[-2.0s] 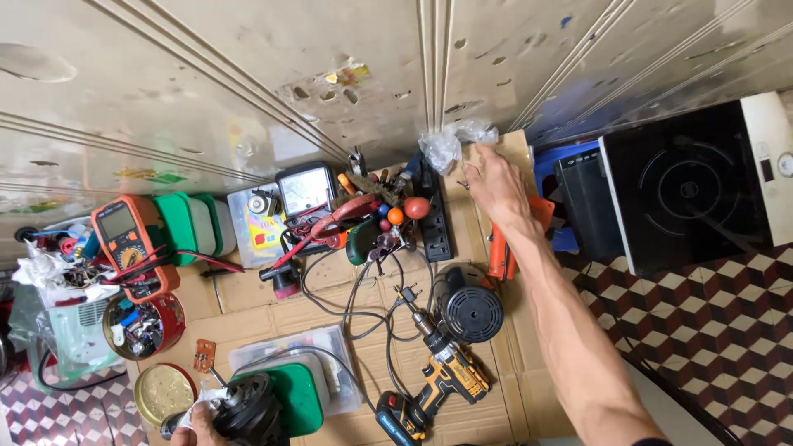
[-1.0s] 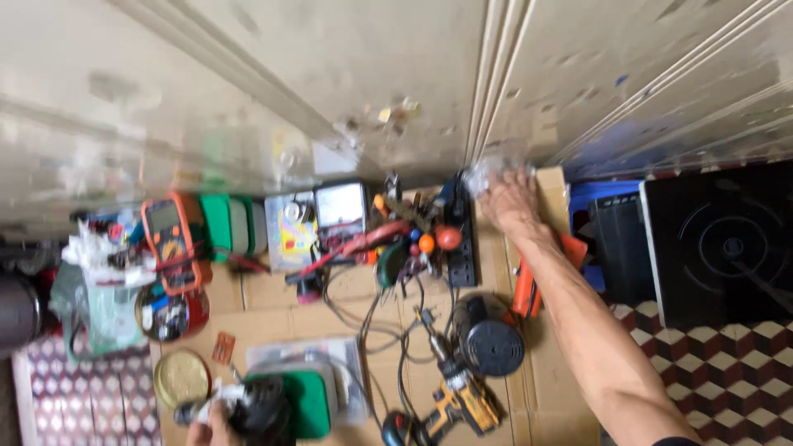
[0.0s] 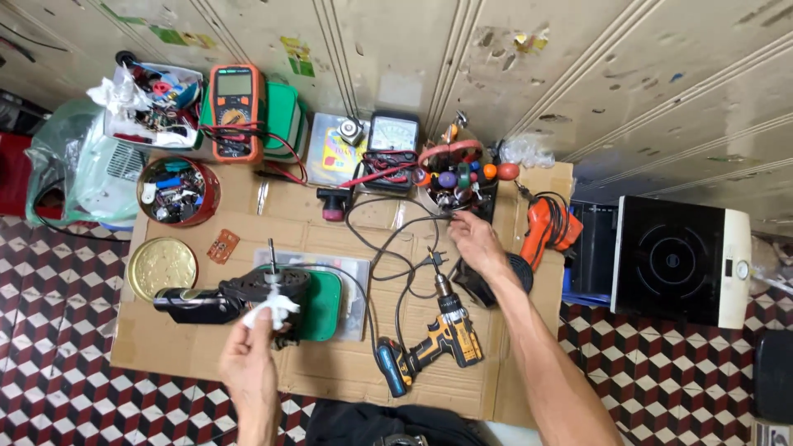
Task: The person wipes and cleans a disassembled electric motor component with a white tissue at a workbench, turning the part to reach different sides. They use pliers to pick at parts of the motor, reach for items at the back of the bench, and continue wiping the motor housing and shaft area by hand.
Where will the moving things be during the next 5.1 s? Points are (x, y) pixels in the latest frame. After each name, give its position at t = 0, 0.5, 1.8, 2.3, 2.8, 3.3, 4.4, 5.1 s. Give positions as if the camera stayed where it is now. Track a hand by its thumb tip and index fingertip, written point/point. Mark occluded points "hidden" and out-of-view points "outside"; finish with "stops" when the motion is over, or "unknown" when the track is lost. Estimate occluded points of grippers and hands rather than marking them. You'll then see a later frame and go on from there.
crumpled white tissue: (273, 308) (351, 301) (383, 299) (367, 299) (358, 299) (364, 297) (350, 347) (340, 349)
cup full of hand tools: (454, 181) (454, 181) (454, 185) (461, 184) (460, 185) (461, 164) (445, 159) (445, 159)
left hand: (262, 315)/(267, 306) (342, 301)/(352, 294) (377, 295)/(386, 297) (361, 296)/(371, 299) (352, 294)/(362, 298) (358, 293)/(368, 298) (343, 345)/(353, 344) (332, 348)/(342, 344)
right hand: (450, 229)/(452, 217) (446, 214)/(451, 208) (460, 210)/(453, 216) (466, 208)/(456, 206) (459, 206)/(454, 201) (452, 177)/(440, 171) (498, 285)/(495, 272) (496, 278)/(492, 268)

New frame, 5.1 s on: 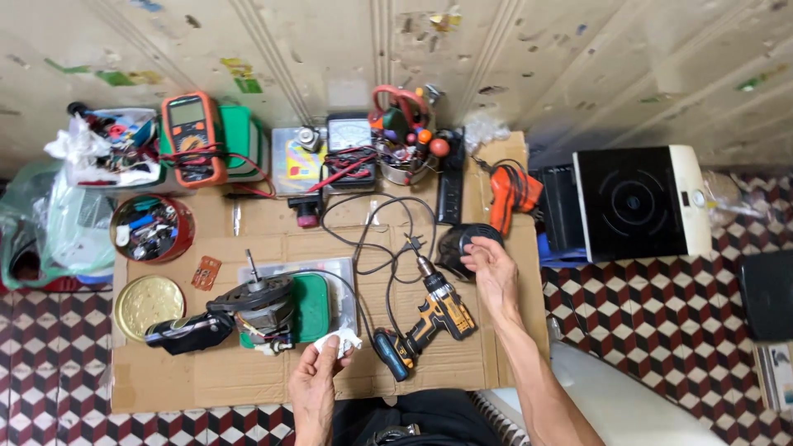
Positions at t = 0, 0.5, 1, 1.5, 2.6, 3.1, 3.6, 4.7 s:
crumpled white tissue: (339, 342) (313, 342) (307, 320) (307, 319) (294, 286) (314, 352) (281, 362) (269, 354)
steel ring-handled forceps: hidden hidden hidden hidden (380, 277) (336, 311) (285, 348) (365, 347)
left hand: (331, 341)/(341, 337) (304, 342)/(314, 336) (297, 320)/(309, 317) (298, 318)/(309, 314) (292, 280)/(298, 261) (312, 327)/(338, 305) (279, 331)/(293, 322) (244, 357)/(269, 320)
right hand: (476, 245)/(471, 237) (411, 179)/(409, 170) (395, 168)/(405, 162) (407, 158)/(403, 162) (461, 299)/(450, 306) (413, 308)/(405, 314) (300, 389)/(320, 358) (345, 380)/(363, 369)

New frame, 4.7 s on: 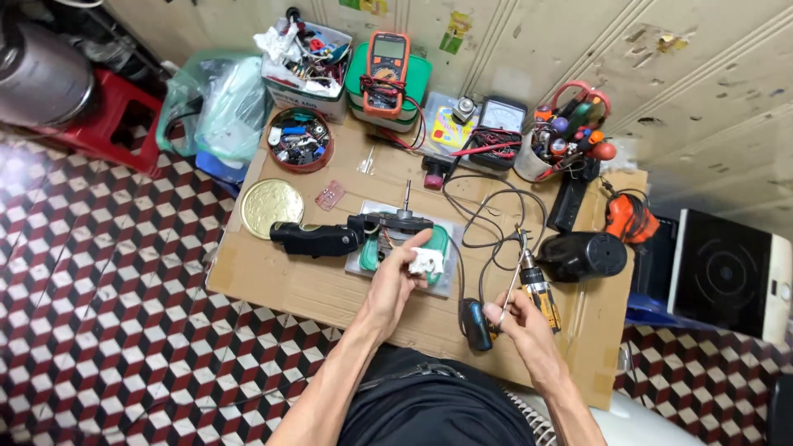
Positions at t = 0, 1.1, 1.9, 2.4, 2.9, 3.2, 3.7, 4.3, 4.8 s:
electric fan motor with black bracket: (396, 238) (396, 238) (396, 238) (396, 238) (396, 238) (396, 238) (400, 235) (395, 234) (366, 210)
crumpled white tissue: (426, 261) (439, 271) (459, 237) (457, 243) (441, 282) (454, 281) (487, 270) (452, 306) (445, 271)
steel ring-handled forceps: (511, 287) (457, 308) (469, 270) (474, 279) (460, 311) (471, 313) (493, 307) (441, 338) (440, 306)
left hand: (410, 253)/(430, 234) (430, 270)/(434, 259) (394, 255)/(361, 234) (351, 257)/(325, 241) (390, 277)/(396, 276) (377, 276)/(361, 265) (420, 225)/(393, 210) (405, 233)/(396, 212) (363, 213)/(351, 187)
right hand: (488, 308)/(493, 310) (455, 347)/(467, 319) (464, 301)/(472, 269) (472, 306)/(478, 272) (463, 346)/(466, 312) (473, 341)/(467, 319) (486, 322)/(479, 309) (429, 352)/(433, 341) (425, 319)/(432, 311)

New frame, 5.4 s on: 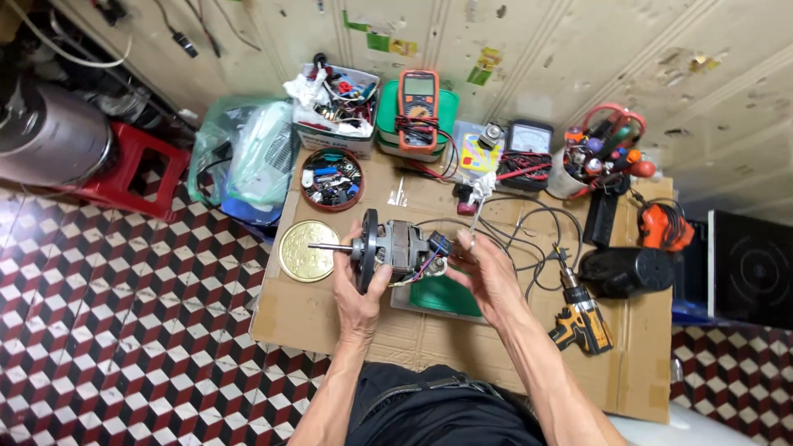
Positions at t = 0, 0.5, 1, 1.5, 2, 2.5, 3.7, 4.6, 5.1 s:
electric fan motor with black bracket: (394, 249) (363, 245) (350, 239) (359, 242) (371, 239) (395, 241) (371, 247) (363, 240) (352, 247)
crumpled white tissue: (483, 186) (426, 167) (435, 272) (411, 254) (421, 254) (435, 263) (417, 250) (412, 244) (393, 241)
steel ring-handled forceps: (475, 221) (427, 208) (456, 310) (432, 292) (447, 288) (448, 298) (422, 285) (415, 284) (398, 272)
left hand: (387, 267)/(357, 228) (358, 248)/(331, 240) (350, 238)/(328, 242) (362, 243)/(333, 246) (377, 241)/(344, 244) (406, 243)/(366, 238) (383, 250)/(339, 244) (371, 240)/(335, 239) (360, 252)/(321, 247)
right hand: (466, 237)/(457, 240) (421, 231)/(416, 234) (453, 350)/(464, 320) (437, 331)/(432, 271) (455, 323)/(441, 264) (451, 333)/(453, 280) (418, 315)/(428, 266) (412, 317)/(422, 271) (394, 304)/(406, 264)

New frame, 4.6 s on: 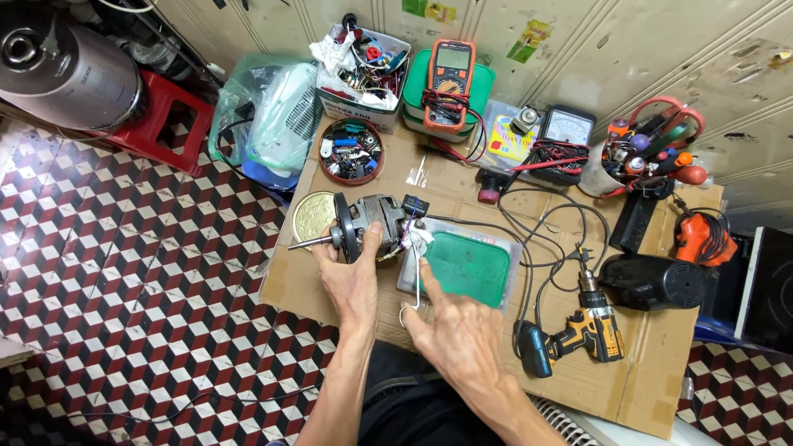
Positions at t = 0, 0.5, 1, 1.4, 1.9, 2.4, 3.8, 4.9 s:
electric fan motor with black bracket: (369, 225) (356, 232) (351, 234) (355, 231) (361, 234) (345, 224) (357, 208) (346, 201)
crumpled white tissue: (418, 237) (399, 231) (398, 234) (402, 239) (407, 240) (388, 237) (419, 235) (386, 225)
steel ring-handled forceps: (416, 279) (401, 264) (403, 266) (402, 277) (401, 272) (394, 277) (450, 276) (403, 262)
left hand: (375, 228)/(340, 222) (363, 238)/(325, 228) (351, 238)/(322, 230) (353, 233)/(327, 228) (365, 241)/(331, 233) (345, 227)/(322, 224) (356, 206)/(339, 206) (343, 203)/(324, 204)
right hand: (409, 312)/(425, 265) (392, 296)/(411, 256) (396, 295)/(410, 248) (397, 311)/(411, 261) (392, 298)/(411, 251) (388, 311)/(400, 261) (449, 317)/(449, 261) (406, 299)/(404, 250)

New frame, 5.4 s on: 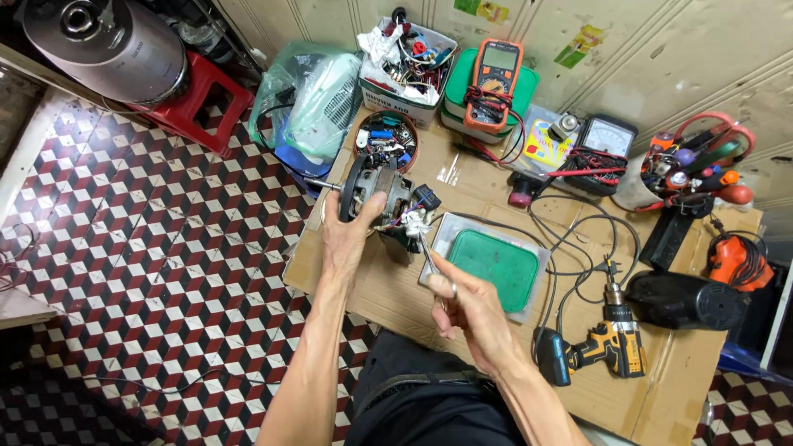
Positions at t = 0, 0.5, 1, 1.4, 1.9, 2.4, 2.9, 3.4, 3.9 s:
electric fan motor with black bracket: (380, 196) (385, 178) (439, 187) (499, 235) (501, 270) (505, 261) stops
crumpled white tissue: (415, 223) (416, 207) (546, 286) (549, 321) (530, 311) (536, 299) (521, 289) (471, 273) (442, 290)
steel ring-handled forceps: (430, 259) (424, 250) (542, 332) (538, 367) (523, 351) (533, 343) (519, 334) (537, 323) (567, 306)
left hand: (381, 199)/(358, 193) (384, 179)/(352, 171) (438, 169)/(418, 168) (528, 229)/(504, 208) (532, 277)/(519, 236) (515, 256)/(515, 232) (518, 293)/(527, 278) (477, 276)/(474, 264) (449, 291)/(441, 284)
right hand: (434, 280)/(429, 256) (452, 258)/(410, 253) (560, 350)/(523, 321) (549, 394)/(519, 358) (524, 373)/(501, 348) (540, 372)/(504, 341) (546, 370)/(480, 341) (519, 322)/(538, 336) (553, 311)/(565, 322)

